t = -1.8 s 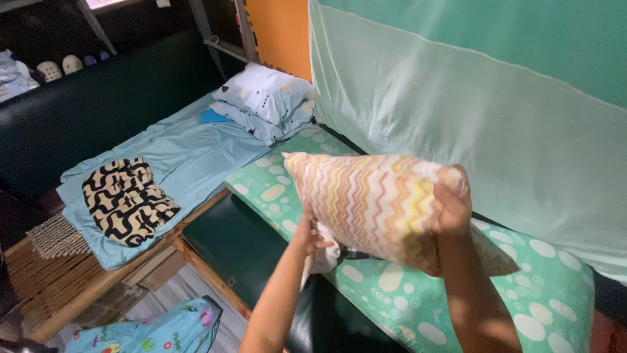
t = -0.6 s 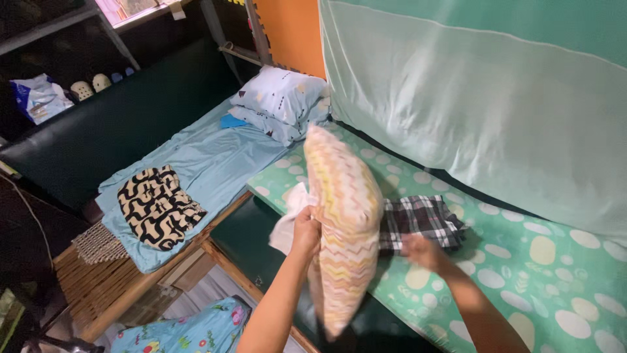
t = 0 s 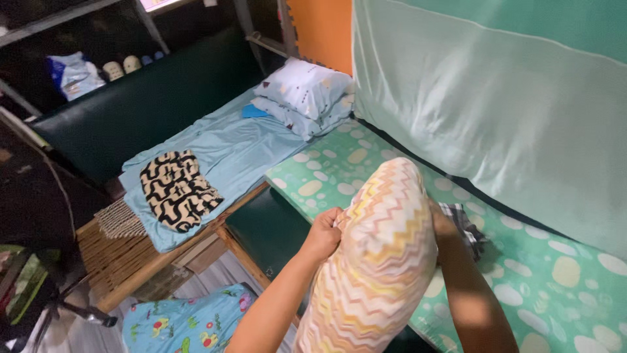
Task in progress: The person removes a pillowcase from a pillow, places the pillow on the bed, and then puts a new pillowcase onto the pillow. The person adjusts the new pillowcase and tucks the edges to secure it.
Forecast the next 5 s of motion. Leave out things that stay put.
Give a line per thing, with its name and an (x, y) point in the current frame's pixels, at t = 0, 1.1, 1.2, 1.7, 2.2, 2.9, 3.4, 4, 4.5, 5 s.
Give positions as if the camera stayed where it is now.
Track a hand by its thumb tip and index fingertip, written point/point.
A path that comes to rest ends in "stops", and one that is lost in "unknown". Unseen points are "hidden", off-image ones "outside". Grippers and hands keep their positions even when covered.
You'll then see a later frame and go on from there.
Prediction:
zigzag-patterned pillow: (372, 260) (361, 281) (370, 293) (368, 273) (346, 268) (360, 276) (347, 249) (357, 274) (349, 291) (352, 303)
white pillowcase with pink prints: (340, 221) (364, 204) (377, 208) (386, 186) (359, 168) (387, 170) (368, 161) (362, 170) (348, 196) (350, 218)
left hand: (348, 233)/(348, 228) (334, 273)/(361, 259) (337, 300)/(367, 282) (359, 244)/(367, 225) (394, 209)/(398, 186) (392, 268)/(423, 245) (338, 191)/(296, 158) (309, 216)/(318, 189) (301, 242)/(309, 225) (327, 270)/(328, 254)
right hand: (415, 203)/(403, 192) (380, 193)/(385, 174) (397, 183)/(403, 165) (392, 188)/(404, 167) (360, 234)/(386, 203) (366, 154)/(379, 132) (327, 169)/(331, 157) (400, 188)/(386, 185) (389, 238)/(371, 229) (375, 265)/(365, 261)

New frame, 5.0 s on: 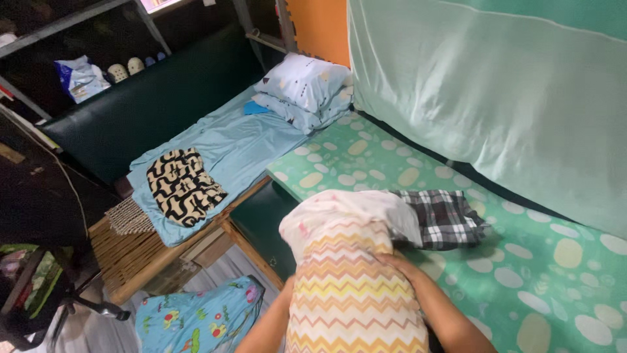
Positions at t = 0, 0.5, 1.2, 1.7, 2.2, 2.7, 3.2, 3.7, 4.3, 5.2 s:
zigzag-patterned pillow: (353, 294) (352, 309) (343, 302) (342, 309) (343, 297) (353, 298) (343, 298) (331, 309) (324, 303) (392, 291)
white pillowcase with pink prints: (348, 211) (353, 200) (333, 194) (327, 199) (346, 202) (356, 192) (332, 195) (337, 205) (317, 213) (363, 195)
left hand: (326, 262)/(327, 247) (341, 247)/(349, 237) (343, 219)/(349, 207) (367, 262)/(367, 256) (284, 226)/(279, 219) (314, 234)/(326, 232) (330, 230)/(330, 216) (343, 242)/(344, 234) (357, 246)/(356, 244) (372, 302)/(362, 280)
right hand: (374, 256)/(366, 252) (360, 251)/(357, 230) (347, 257)/(347, 230) (349, 249)/(349, 233) (381, 253)/(370, 245) (411, 245)/(403, 239) (358, 269)/(360, 251) (345, 269)/(346, 252) (334, 211)/(328, 208) (380, 157)/(380, 144)

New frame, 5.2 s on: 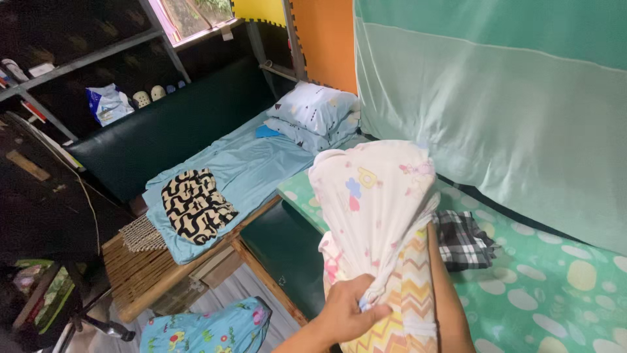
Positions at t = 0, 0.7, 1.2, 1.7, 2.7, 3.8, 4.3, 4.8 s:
zigzag-patterned pillow: (402, 299) (357, 282) (363, 293) (362, 284) (355, 304) (330, 281) (312, 305) (302, 286)
white pillowcase with pink prints: (372, 206) (373, 188) (380, 195) (350, 186) (336, 210) (298, 203) (312, 202) (305, 192)
left hand: (382, 306)/(372, 286) (326, 236)/(330, 226) (329, 244)/(335, 246) (325, 251)/(330, 240) (313, 253)/(318, 241) (283, 254)/(283, 245) (302, 273)/(283, 235) (276, 223)/(267, 225)
right hand: (388, 172)/(388, 160) (358, 226)/(358, 211) (416, 257)/(417, 242) (409, 212)/(410, 210) (395, 240)/(394, 227) (355, 208)/(357, 204) (303, 262)/(300, 250) (314, 251)/(312, 233)

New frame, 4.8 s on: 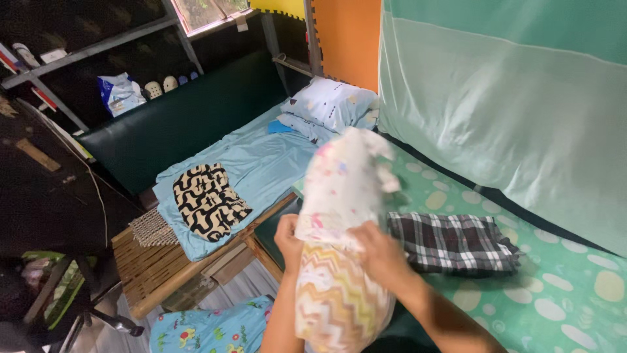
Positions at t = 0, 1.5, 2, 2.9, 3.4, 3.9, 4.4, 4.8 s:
zigzag-patterned pillow: (341, 289) (377, 302) (397, 306) (385, 230) (370, 243) (378, 218) (349, 211) (329, 210)
white pillowcase with pink prints: (343, 191) (361, 226) (413, 228) (338, 197) (333, 218) (376, 198) (322, 174) (321, 170)
left hand: (311, 222)/(301, 224) (337, 290)/(325, 244) (371, 249)/(366, 235) (359, 221)/(340, 197) (373, 256)/(373, 231) (353, 210)/(351, 199) (315, 179)/(313, 170) (288, 187)/(288, 181)
right hand: (353, 253)/(352, 234) (374, 239)/(385, 236) (344, 273)/(349, 264) (404, 188)/(405, 183) (366, 202)/(368, 197) (325, 245)/(325, 243) (412, 195)/(411, 186) (365, 241)/(363, 232)

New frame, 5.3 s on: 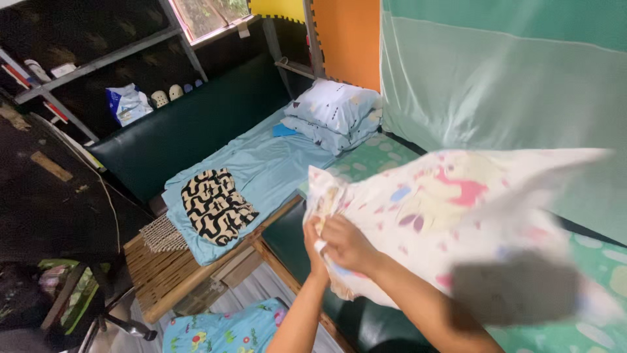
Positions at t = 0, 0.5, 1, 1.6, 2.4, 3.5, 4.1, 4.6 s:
zigzag-patterned pillow: (411, 240) (372, 259) (351, 271) (363, 266) (355, 268) (377, 302) (393, 309) (391, 308)
white pillowcase with pink prints: (446, 226) (431, 230) (382, 215) (350, 211) (337, 231) (350, 245) (386, 251) (397, 245)
left hand: (328, 225)/(318, 215) (349, 272)/(348, 249) (326, 253)/(329, 240) (346, 238)/(347, 234) (326, 227)/(330, 219) (366, 262)/(368, 262) (379, 312)/(388, 310) (370, 296)/(378, 289)
right hand: (329, 244)/(331, 237) (363, 221)/(368, 215) (318, 261)/(316, 253) (338, 224)/(339, 218) (361, 257)/(361, 243) (356, 266)/(351, 251) (358, 183)/(362, 171) (386, 150)/(400, 159)

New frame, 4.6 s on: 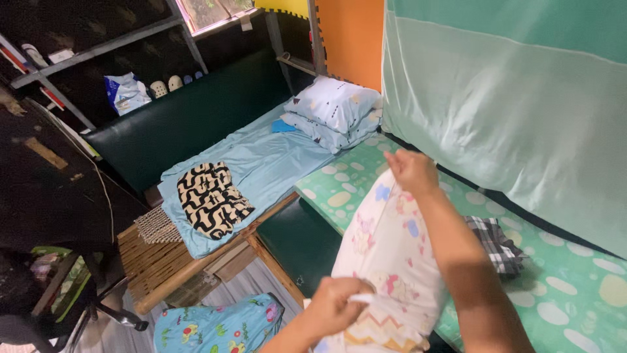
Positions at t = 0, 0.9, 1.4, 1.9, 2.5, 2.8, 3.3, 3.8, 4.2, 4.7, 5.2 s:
zigzag-patterned pillow: (382, 314) (315, 212) (355, 181) (349, 239) (360, 247) (357, 253) (353, 258) (387, 219) (382, 203) (369, 194) (373, 199)
white pillowcase with pink prints: (392, 250) (346, 215) (379, 237) (372, 268) (350, 242) (350, 239) (349, 244) (368, 210) (381, 187) (388, 243) (392, 234)
left hand: (362, 301)/(370, 294) (318, 160)/(319, 156) (341, 201)/(343, 179) (343, 217)/(327, 178) (358, 219)/(339, 206) (352, 230)/(345, 204) (359, 225)/(355, 222) (365, 257)/(364, 250) (336, 244)/(338, 229) (345, 226)/(320, 189) (335, 210)/(334, 209)
right hand: (387, 155)/(401, 165) (351, 209)/(367, 173) (395, 194)/(393, 188) (397, 215)/(389, 209) (372, 236)/(380, 209) (374, 226)/(372, 212) (351, 245)/(358, 223) (374, 189)/(382, 176) (411, 161)/(418, 148) (408, 171)/(404, 167) (411, 185)/(404, 181)

